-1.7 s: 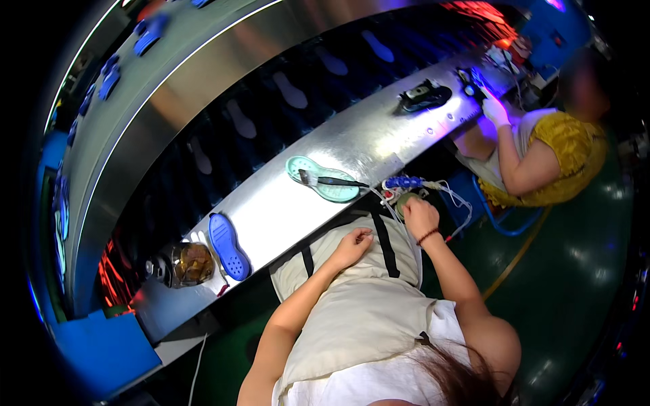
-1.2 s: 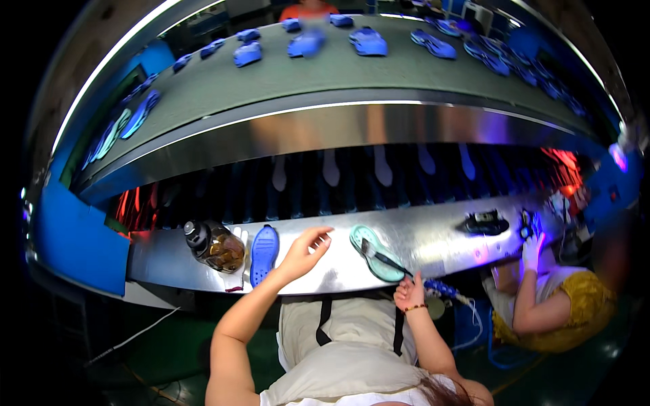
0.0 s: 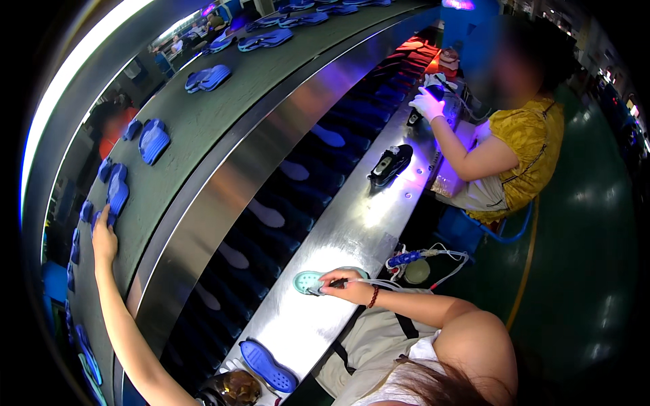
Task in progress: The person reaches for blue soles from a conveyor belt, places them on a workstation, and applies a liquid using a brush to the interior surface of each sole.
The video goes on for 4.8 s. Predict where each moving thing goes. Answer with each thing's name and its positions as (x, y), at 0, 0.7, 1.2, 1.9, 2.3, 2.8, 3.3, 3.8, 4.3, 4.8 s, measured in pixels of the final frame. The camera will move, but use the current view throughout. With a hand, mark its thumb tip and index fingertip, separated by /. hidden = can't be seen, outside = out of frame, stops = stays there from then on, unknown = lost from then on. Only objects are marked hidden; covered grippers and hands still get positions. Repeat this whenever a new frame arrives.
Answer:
black glue brush with hose: (333, 284) (331, 280) (336, 271) (350, 276) (353, 261) (348, 250) (354, 246) (353, 241) (359, 240) (348, 259)
mint green sole: (325, 282) (325, 282) (325, 282) (329, 270) (327, 271) (327, 277) (336, 271) (337, 271) (334, 279) (314, 322)
blue sole with turquoise trim: (117, 191) (138, 299) (315, 353) (302, 346) (302, 344) (304, 343) (305, 343) (306, 342) (307, 341) (308, 327)
left hand: (106, 233)/(106, 209) (132, 349)/(124, 332) (308, 356)/(314, 341) (295, 347)/(303, 334) (294, 345)/(303, 333) (297, 345)/(305, 332) (299, 343)/(307, 330) (299, 343)/(308, 330) (299, 343)/(308, 330) (289, 334)/(308, 314)
right hand: (324, 294)/(320, 286) (322, 290)/(319, 287) (327, 282)/(324, 278) (340, 279)/(336, 275) (341, 268)/(338, 264) (343, 252)/(340, 249) (348, 248)/(349, 242) (348, 243)/(348, 242) (355, 242)/(353, 239) (349, 265)/(339, 260)

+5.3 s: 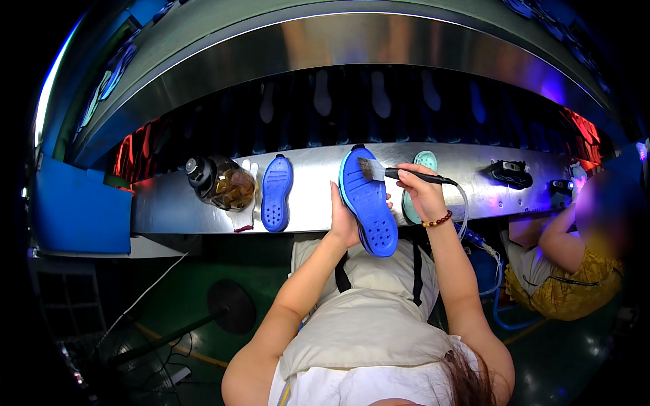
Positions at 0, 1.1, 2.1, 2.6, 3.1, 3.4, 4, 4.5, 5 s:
black glue brush with hose: (404, 175) (399, 208) (414, 215) (408, 228) (403, 232) (415, 234) (426, 234) (409, 218) (400, 224)
blue sole with turquoise trim: (368, 201) (360, 203) (327, 169) (327, 166) (375, 168) (387, 205) (363, 216) (347, 206) (343, 202)
left hand: (329, 184)/(379, 183) (317, 176)/(371, 174) (268, 168)/(337, 142) (271, 157)/(339, 138) (340, 177)/(363, 176) (362, 194)/(375, 202) (335, 194)/(352, 209) (304, 176)/(359, 173) (299, 176)/(352, 168)
right hand: (403, 173)/(399, 166) (390, 207)/(382, 199) (406, 234)/(399, 221) (404, 229)/(395, 220) (398, 233)/(389, 223) (407, 249)/(396, 236) (421, 244)/(412, 232) (404, 225)/(398, 216) (386, 238)/(381, 230)

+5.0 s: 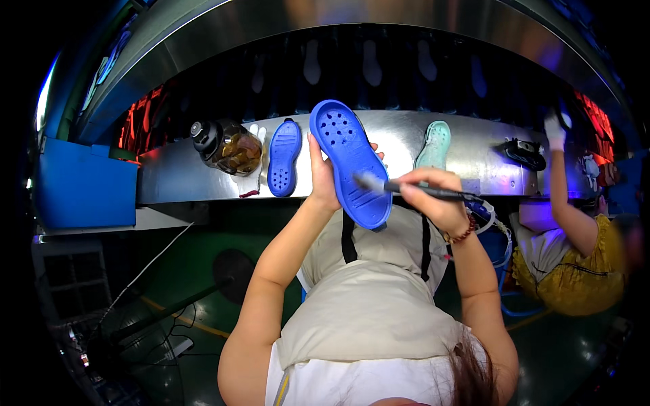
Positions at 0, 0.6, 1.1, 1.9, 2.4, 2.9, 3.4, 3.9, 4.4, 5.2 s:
black glue brush with hose: (411, 189) (416, 196) (402, 189) (412, 197) (432, 200) (397, 163) (386, 147) (410, 125) (376, 172) (446, 150)
blue sole with turquoise trim: (351, 164) (337, 149) (356, 126) (383, 149) (376, 182) (373, 169) (366, 156) (362, 155) (351, 149) outside
left hand: (306, 136)/(362, 129) (292, 122)/(351, 115) (327, 130)/(360, 118) (352, 131)/(381, 139) (371, 164)/(384, 166) (364, 148)/(381, 153) (356, 145)/(373, 142) (345, 146)/(368, 148) (336, 139)/(357, 140) (143, 26)/outside
right hand: (396, 203)/(391, 194) (409, 206)/(401, 196) (396, 198)/(390, 185) (407, 215)/(400, 203) (418, 215)/(406, 204) (376, 161)/(382, 169) (374, 133)/(379, 150) (397, 119)/(398, 124) (369, 175)/(369, 159) (466, 156)/(456, 147)

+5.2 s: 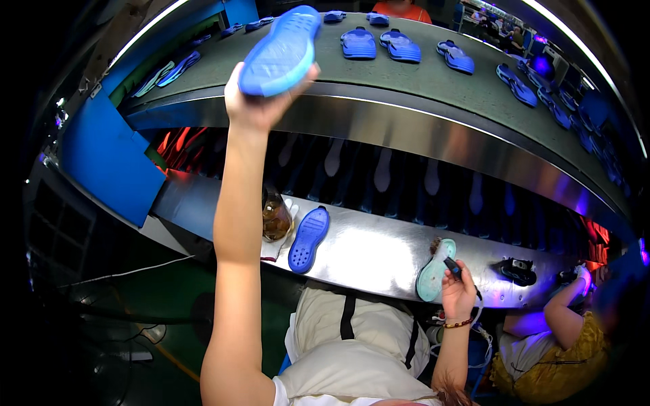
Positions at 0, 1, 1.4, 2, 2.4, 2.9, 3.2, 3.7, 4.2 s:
black glue brush with hose: (450, 264) (440, 273) (441, 269) (453, 263) (422, 256) (399, 279) (423, 265) (415, 296) (411, 296)
blue sole with turquoise trim: (281, 51) (256, 56) stops
blue sole with turquoise trim: hidden (398, 48) (410, 68) (362, 249) (388, 266) (374, 254) (379, 266) (378, 255) (367, 237)
left hand: (246, 69)/(288, 54) (387, 63)/(384, 52) (384, 69)/(380, 58) (345, 236)/(376, 239) (357, 242)/(403, 255) (348, 234)/(385, 238) (349, 238)/(397, 255) (339, 230)/(397, 241) (324, 218)/(386, 222)
right hand: (466, 271)/(459, 262) (449, 276)/(442, 268) (446, 270)/(441, 260) (455, 263)/(455, 255) (426, 256)/(422, 249) (393, 279)/(393, 269) (414, 274)/(413, 262) (410, 294)/(406, 285) (411, 302)/(409, 293)

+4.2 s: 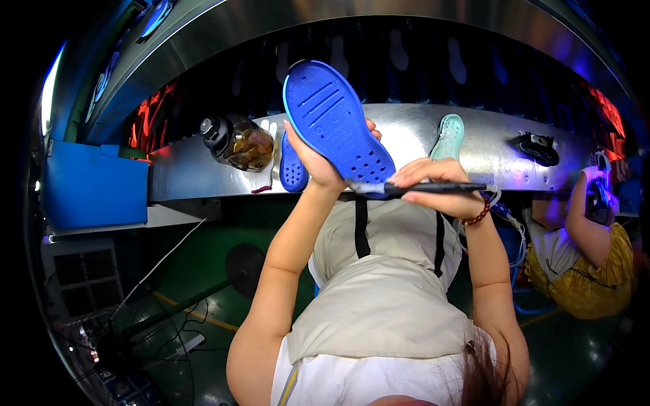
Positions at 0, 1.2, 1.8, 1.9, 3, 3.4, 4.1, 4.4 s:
black glue brush with hose: (411, 188) (432, 185) (437, 183) (435, 192) (423, 188) (418, 176) (421, 177) (426, 212)
blue sole with turquoise trim: (337, 128) (402, 164) (378, 163) (375, 166) (356, 149) (365, 121) (370, 114) (386, 128)
left hand: (280, 124)/(354, 104) (375, 153)/(389, 161) (330, 137)/(360, 150) (326, 134)/(358, 148) (308, 124)/(372, 117) (328, 128)/(373, 114) (332, 118)/(372, 108) (349, 120)/(386, 122)
right hand: (413, 196)/(407, 185) (429, 206)/(420, 192) (432, 199)/(426, 185) (431, 205)/(425, 192) (417, 200)/(412, 183) (423, 177)/(417, 168) (412, 192)/(404, 180) (418, 225)/(409, 213)

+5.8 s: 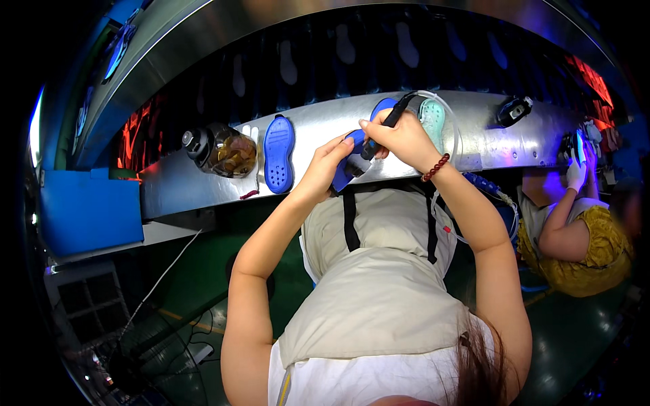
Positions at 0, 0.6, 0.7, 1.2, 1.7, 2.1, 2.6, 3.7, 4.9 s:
black glue brush with hose: (380, 134) (378, 128) (389, 122) (403, 106) (397, 157) (434, 136) (437, 135) (448, 134) (384, 164)
blue sole with turquoise trim: (359, 147) (359, 142) (356, 144) (350, 144) (325, 130) (145, 0) (148, 13) stops
blue sole with turquoise trim: hidden hidden hidden hidden hidden outside outside (286, 69) (344, 142)
left hand: (350, 139)/(365, 138) (346, 139)/(360, 134) (341, 140)/(355, 135) (327, 145)/(344, 136) (288, 134)/(318, 123) (124, 49)/(149, 7) outside (234, 111)/(302, 80) (303, 128)/(352, 123)
right hand: (362, 125)/(372, 141) (367, 112)/(373, 130) (380, 103)/(383, 120) (399, 90)/(396, 103) (408, 144)/(399, 148) (450, 129)/(440, 130) (439, 138)/(437, 127) (453, 137)/(450, 129) (375, 168)/(370, 158)

